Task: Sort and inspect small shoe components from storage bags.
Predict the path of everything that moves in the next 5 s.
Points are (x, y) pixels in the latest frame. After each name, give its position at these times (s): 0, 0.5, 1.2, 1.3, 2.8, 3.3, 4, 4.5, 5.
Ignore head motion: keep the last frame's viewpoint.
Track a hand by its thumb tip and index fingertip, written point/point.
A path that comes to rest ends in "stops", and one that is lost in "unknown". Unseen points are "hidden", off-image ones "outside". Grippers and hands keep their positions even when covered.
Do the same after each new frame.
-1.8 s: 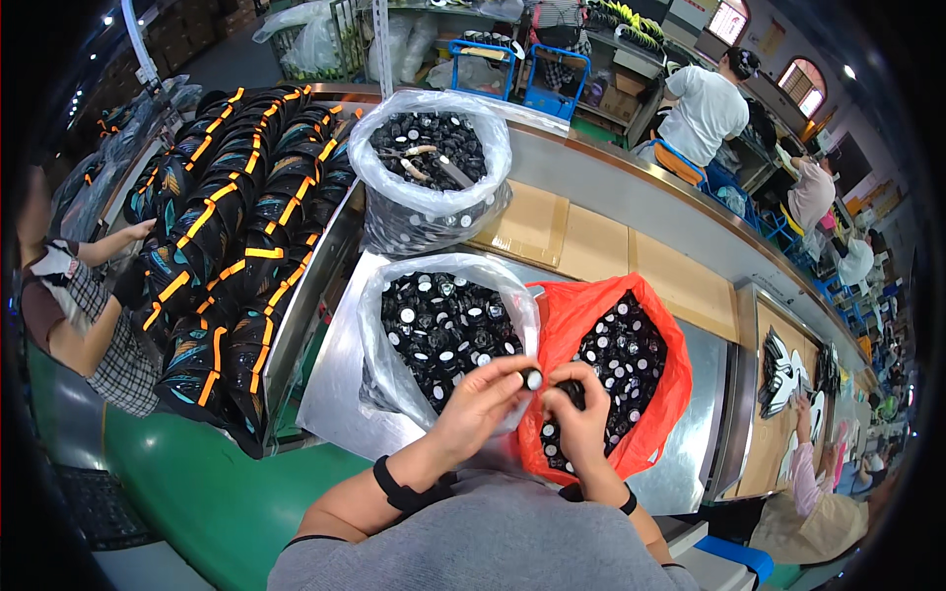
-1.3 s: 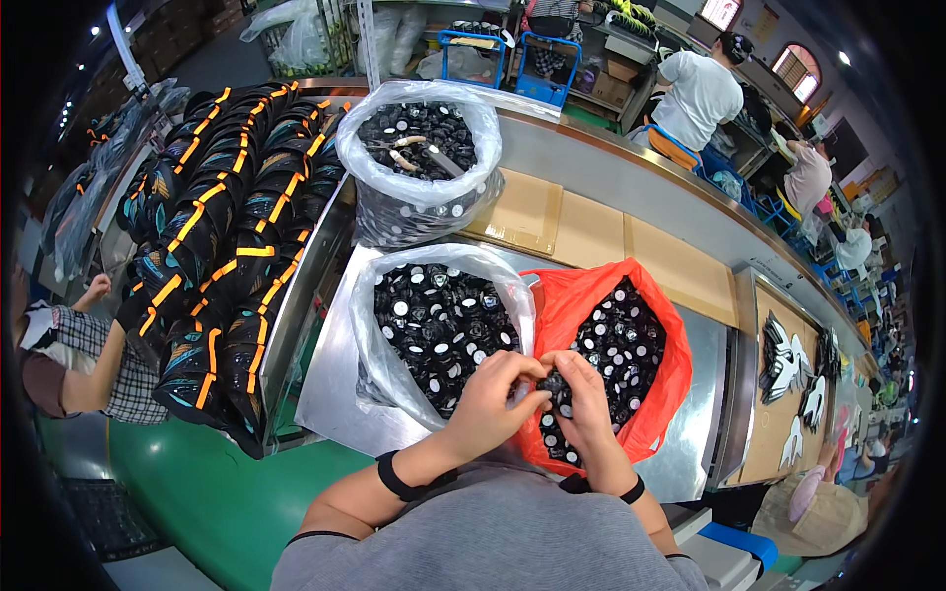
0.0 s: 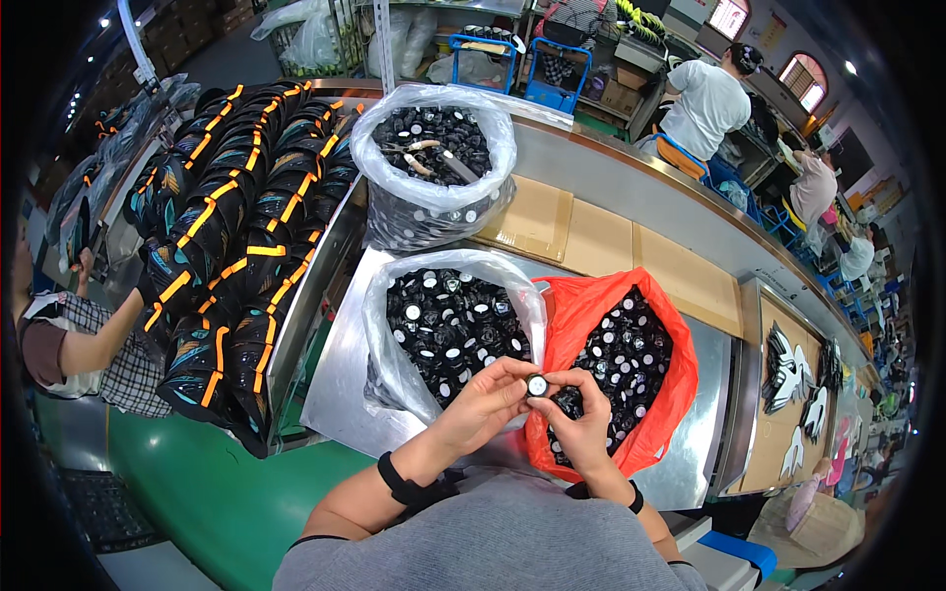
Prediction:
black dial with white center: hidden hidden hidden hidden hidden hidden (545, 393) (530, 369) (543, 376)
left hand: (521, 376)/(542, 371) (507, 371)/(538, 371) (516, 379)/(532, 357) (513, 375)/(524, 350) (519, 376)/(539, 366) (518, 383)/(533, 365) (540, 395)/(543, 375) (524, 370)/(526, 354) (519, 363)/(542, 359)
right hand: (531, 401)/(546, 380) (532, 401)/(551, 384) (530, 396)/(550, 379) (531, 396)/(550, 377) (538, 392)/(551, 377) (537, 388)/(551, 373) (576, 363)/(539, 352) (530, 391)/(544, 366) (538, 389)/(555, 374)

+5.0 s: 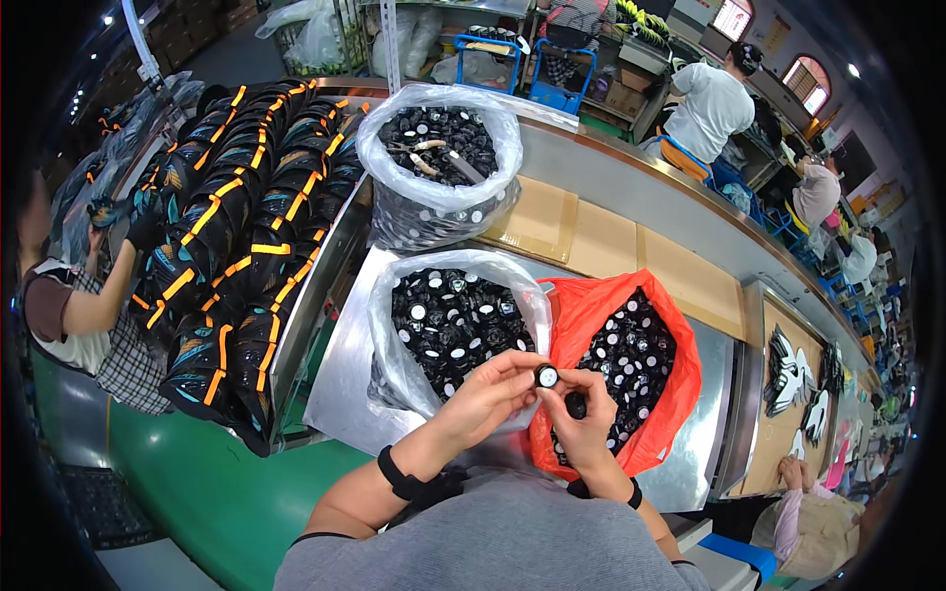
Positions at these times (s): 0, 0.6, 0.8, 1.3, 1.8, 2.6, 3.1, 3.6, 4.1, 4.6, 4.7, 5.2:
black dial with white center: hidden hidden hidden hidden (563, 380) (539, 376) (545, 380) (540, 385) (544, 382) (536, 375) hidden hidden
left hand: (524, 364)/(547, 360) (526, 382)/(544, 364) (526, 382)/(542, 364) (521, 380)/(532, 362) (525, 389)/(531, 358) (531, 378)/(540, 364) (517, 371)/(542, 364) (517, 366)/(546, 372) (525, 381)/(544, 366) (520, 380)/(529, 357) (518, 377)/(518, 344) (540, 399)/(542, 374)
right hand: (542, 390)/(559, 375) (542, 391)/(562, 379) (541, 391)/(561, 379) (537, 385)/(553, 376) (586, 352)/(566, 344) (541, 392)/(551, 372) (542, 392)/(556, 375) (539, 396)/(555, 378) (542, 393)/(558, 379) (539, 390)/(555, 366) (574, 369)/(556, 353) (553, 383)/(541, 370)

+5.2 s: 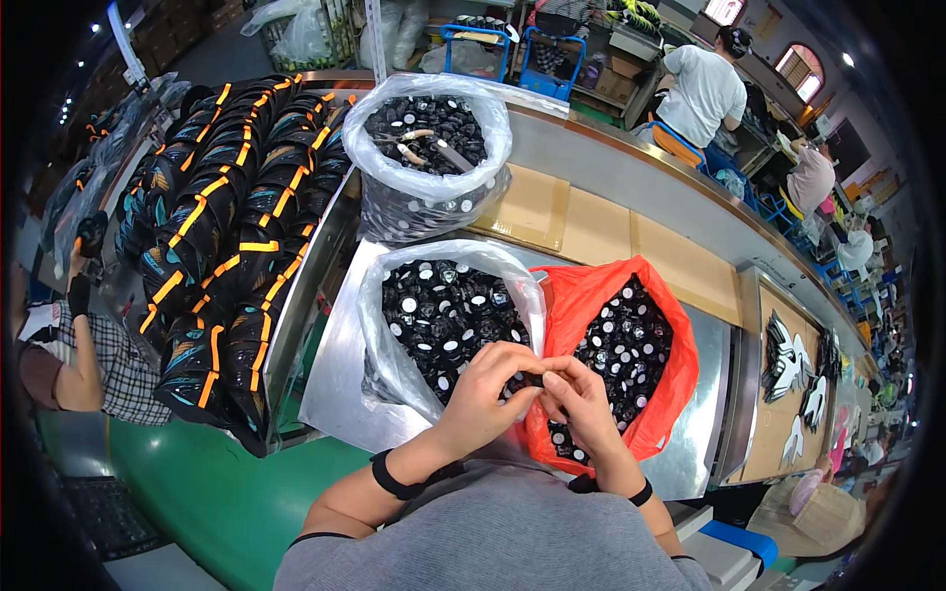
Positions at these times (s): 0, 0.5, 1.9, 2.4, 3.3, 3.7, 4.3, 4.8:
black dial with white center: hidden hidden hidden hidden (582, 392) (571, 395) (544, 365) (544, 373)
left hand: (536, 390)/(538, 365) (519, 363)/(533, 357) (520, 366)/(549, 363) (522, 373)/(543, 356) (517, 372)/(520, 344) (569, 391)/(573, 369) (528, 359)/(537, 351) (526, 363)/(551, 356)
right hand: (549, 374)/(536, 360) (535, 386)/(544, 369) (538, 389)/(552, 371) unknown

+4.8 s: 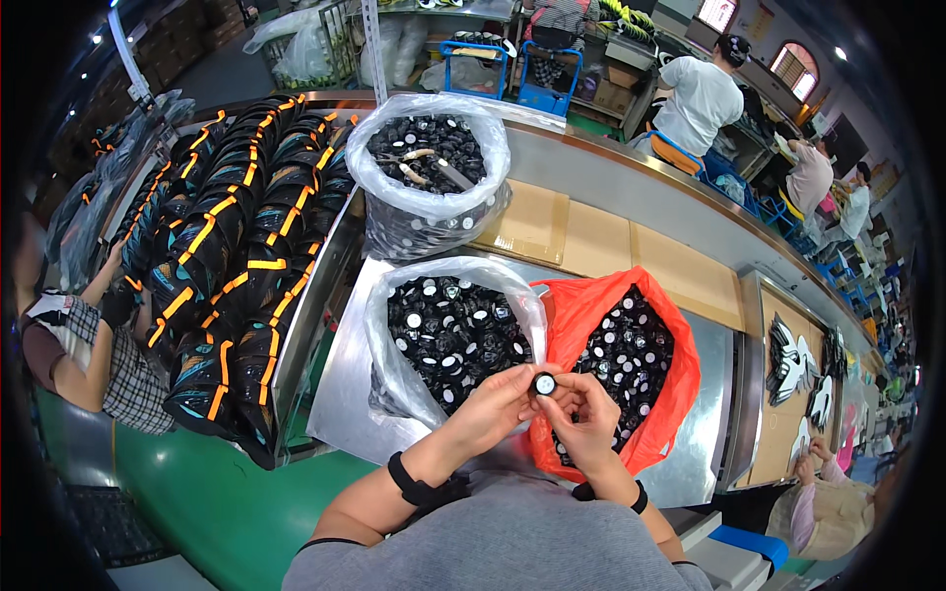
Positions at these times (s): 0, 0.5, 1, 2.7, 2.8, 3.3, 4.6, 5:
black dial with white center: (544, 384) (542, 384) (475, 338) hidden hidden hidden hidden hidden
black dial with white center: hidden hidden hidden (603, 401) (595, 403) (575, 392) (556, 390) hidden
handful of black dials: hidden hidden hidden (624, 414) (614, 421) (620, 414) (585, 411) (557, 400)
left hand: (526, 375)/(550, 367) (523, 386)/(542, 369) (467, 354)/(489, 341) (600, 400)/(605, 389) (592, 404)/(597, 390) (573, 396)/(575, 378) (541, 396)/(549, 378) (514, 388)/(507, 364)
right hand: (543, 398)/(556, 380) (540, 397)/(556, 382) (589, 370)/(613, 341) (632, 390)/(618, 385) (616, 404)/(613, 387) (601, 406)/(606, 393) (555, 404)/(573, 392) (531, 395)/(546, 379)

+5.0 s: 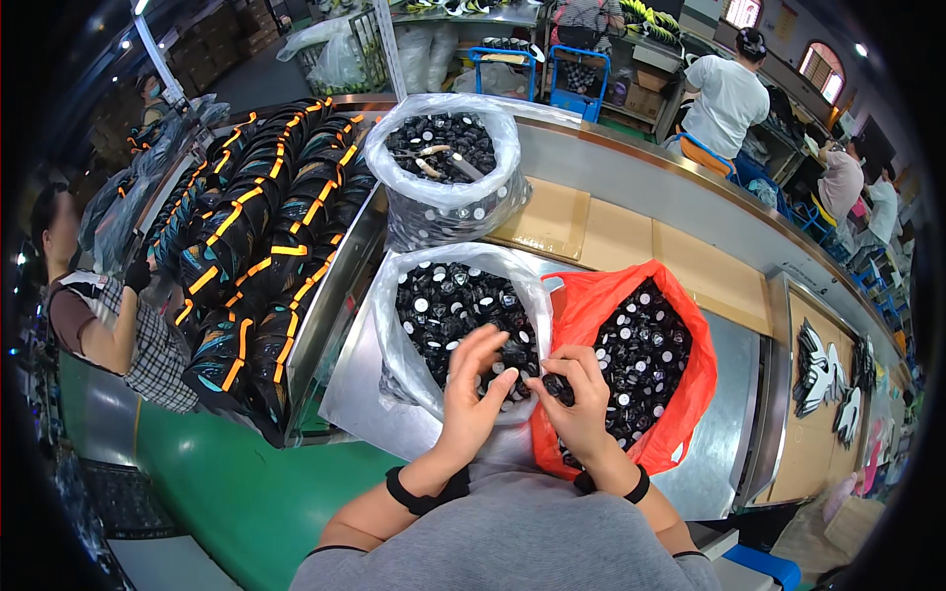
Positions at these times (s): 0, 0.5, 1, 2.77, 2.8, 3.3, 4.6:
handful of black dials: (559, 389) (566, 393) (573, 402) stops
left hand: (514, 373)/(508, 348) (539, 389)/(539, 363) (536, 373)/(544, 362) (526, 378)/(541, 362) (526, 378)/(540, 361) (557, 399)/(569, 371) (542, 371)/(551, 354)
right hand: (533, 383)/(547, 365) (544, 393)/(553, 365) (545, 393)/(559, 372) (548, 391)/(562, 375) (549, 389)/(561, 373) (577, 360)/(558, 364) (549, 390)/(564, 371)

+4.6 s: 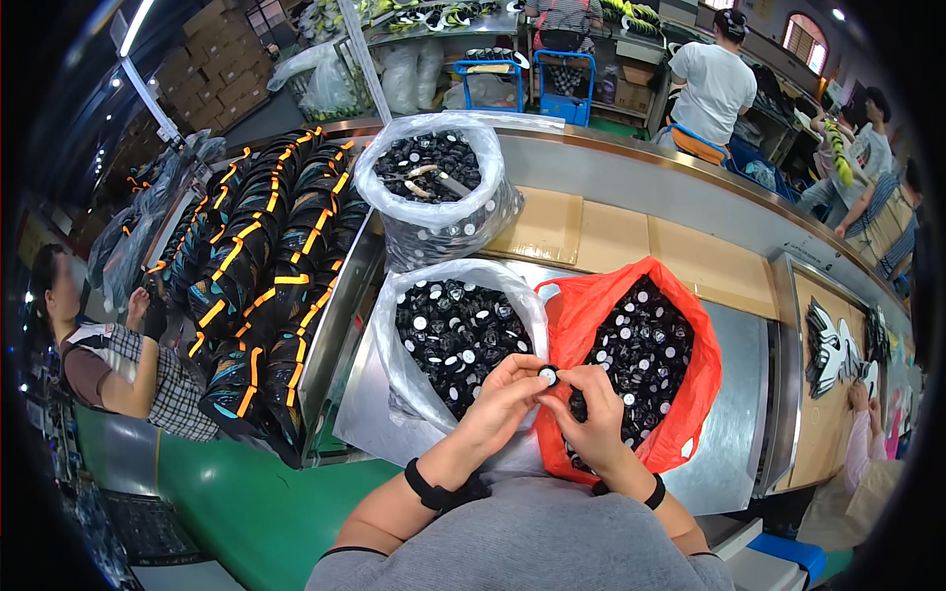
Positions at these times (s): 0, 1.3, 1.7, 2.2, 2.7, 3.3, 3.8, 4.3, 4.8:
handful of black dials: (578, 405) (581, 406) (576, 404) (557, 399) (582, 400) (577, 402) stops
left hand: (540, 378)/(549, 361) (531, 389)/(543, 371) (529, 390)/(539, 372) (534, 397)/(538, 372) (528, 379)/(531, 354) (532, 370)/(542, 355) (528, 373)/(553, 374) (530, 380)/(555, 372) (528, 389)/(543, 369)
right hand: (548, 397)/(561, 377) (550, 396)/(563, 382) (546, 395)/(559, 381) (539, 405)/(549, 359) (553, 397)/(555, 364) (548, 393)/(557, 376) (547, 398)/(558, 383) stops

